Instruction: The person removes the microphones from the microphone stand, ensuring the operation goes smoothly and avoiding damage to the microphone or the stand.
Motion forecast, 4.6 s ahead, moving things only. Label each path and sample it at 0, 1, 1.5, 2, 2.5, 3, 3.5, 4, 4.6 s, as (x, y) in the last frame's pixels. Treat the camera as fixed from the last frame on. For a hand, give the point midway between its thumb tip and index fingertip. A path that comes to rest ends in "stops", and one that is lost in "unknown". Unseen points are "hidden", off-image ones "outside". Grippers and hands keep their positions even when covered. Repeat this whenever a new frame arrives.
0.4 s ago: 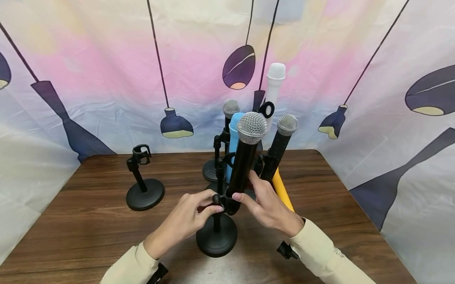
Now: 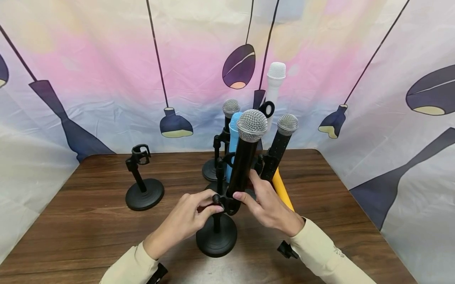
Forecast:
black microphone with silver mesh head: (243, 159) (245, 159) (247, 154) (252, 149) (255, 146) (255, 142) (258, 145) (269, 155) (289, 160)
black microphone stand with ring clip: (217, 222) (216, 223) (216, 223) (216, 223) (216, 223) (216, 223) (216, 222) (205, 225) (185, 226)
right hand: (229, 183) (230, 178) (232, 172) (236, 168) (239, 162) (241, 159) (245, 162) (259, 173) (280, 176)

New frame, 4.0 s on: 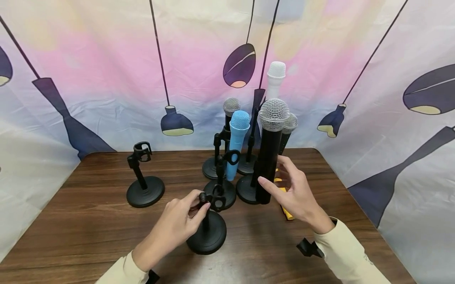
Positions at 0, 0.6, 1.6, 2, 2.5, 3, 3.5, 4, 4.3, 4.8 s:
black microphone with silver mesh head: (269, 152) (288, 158) (306, 166) (307, 169) (305, 172) (300, 181) (296, 187) (293, 190) stops
black microphone stand with ring clip: (206, 221) (186, 222) (156, 222) (145, 221) (135, 220) (128, 217) (127, 214) (127, 208) (129, 203) (129, 202)
black microphone stand with open clip: (141, 179) (141, 179) (141, 179) (141, 179) (141, 179) (141, 179) (141, 179) (141, 174) (142, 170) (143, 169)
left hand: (204, 204) (181, 206) (145, 203) (131, 201) (120, 201) (111, 198) (110, 194) (112, 187) (113, 181) (111, 176)
right hand: (259, 170) (280, 174) (295, 177) (296, 178) (298, 178) (296, 183) (291, 190) stops

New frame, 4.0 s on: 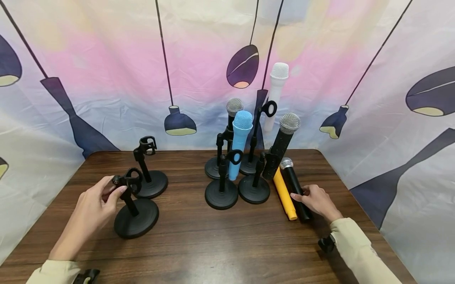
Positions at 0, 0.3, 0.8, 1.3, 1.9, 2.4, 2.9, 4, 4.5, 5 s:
light blue microphone: (239, 144) (239, 144) (239, 144) (239, 144) (239, 144) (239, 144) (239, 144) (237, 145) (235, 152) (233, 158)
black microphone stand with ring clip: (222, 181) (222, 181) (222, 181) (222, 181) (222, 181) (222, 181) (222, 181) (221, 184) (219, 189) (216, 196)
left hand: (116, 185) (117, 179) (115, 174) (119, 166) (182, 175) (204, 172) (216, 156) (222, 160) (219, 166) (217, 172)
right hand: (292, 193) (292, 193) (291, 192) (295, 187) (290, 186) (268, 194) (246, 197) (235, 179) (233, 167) (227, 159)

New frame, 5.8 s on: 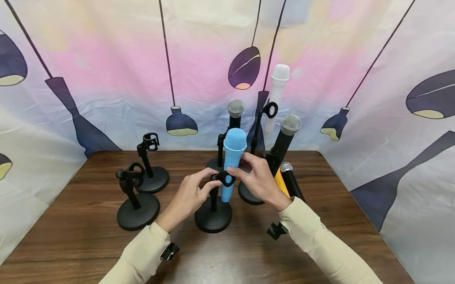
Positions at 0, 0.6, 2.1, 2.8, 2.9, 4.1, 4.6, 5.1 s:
light blue microphone: (231, 164) (232, 162) (234, 151) (236, 144) (235, 145) (242, 135) (252, 126) (262, 127)
right hand: (223, 164) (223, 164) (224, 163) (226, 158) (224, 160) (229, 152) (235, 144) (247, 145)

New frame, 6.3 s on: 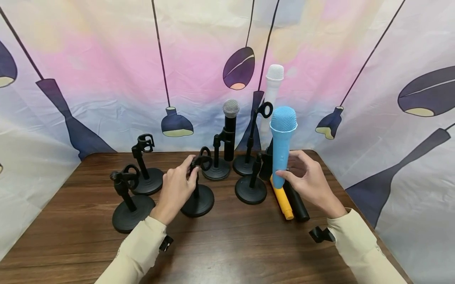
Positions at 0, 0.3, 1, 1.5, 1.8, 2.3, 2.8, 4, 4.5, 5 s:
light blue microphone: (282, 147) (289, 150) (304, 156) (310, 165) (308, 174) (305, 186) (303, 190) stops
black microphone stand with ring clip: (196, 189) (193, 184) (185, 175) (183, 170) (183, 169) (181, 167) stops
left hand: (191, 161) (187, 157) (179, 149) (176, 144) (174, 142) (175, 140) (173, 140) (178, 167) (198, 187) (203, 189)
right hand: (274, 165) (283, 167) (300, 170) (307, 173) (306, 180) (302, 190) (301, 193) (301, 177) (263, 179) (220, 165)

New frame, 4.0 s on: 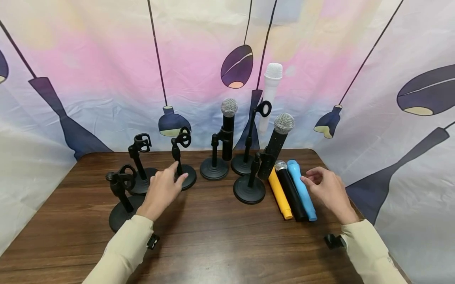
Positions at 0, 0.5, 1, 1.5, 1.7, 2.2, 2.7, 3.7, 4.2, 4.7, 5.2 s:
black microphone with gray mesh head: (228, 129) (228, 129) (228, 129) (228, 129) (228, 129) (228, 129) (227, 130) (225, 140) (223, 145) (221, 150) (220, 156)
black microphone stand with clamp: (215, 157) (215, 157) (215, 157) (215, 157) (215, 157) (214, 157) (213, 159) (211, 170) (209, 178) (207, 184) (205, 191)
left hand: (176, 167) (195, 187) (201, 189) (201, 189) (201, 189) (200, 189) (200, 185) (202, 163) (206, 155) (208, 160) (205, 168)
right hand: (299, 177) (261, 179) (218, 165) (222, 138) (224, 132) (218, 127) (216, 131) (215, 140) (213, 147) (211, 152) (209, 158)

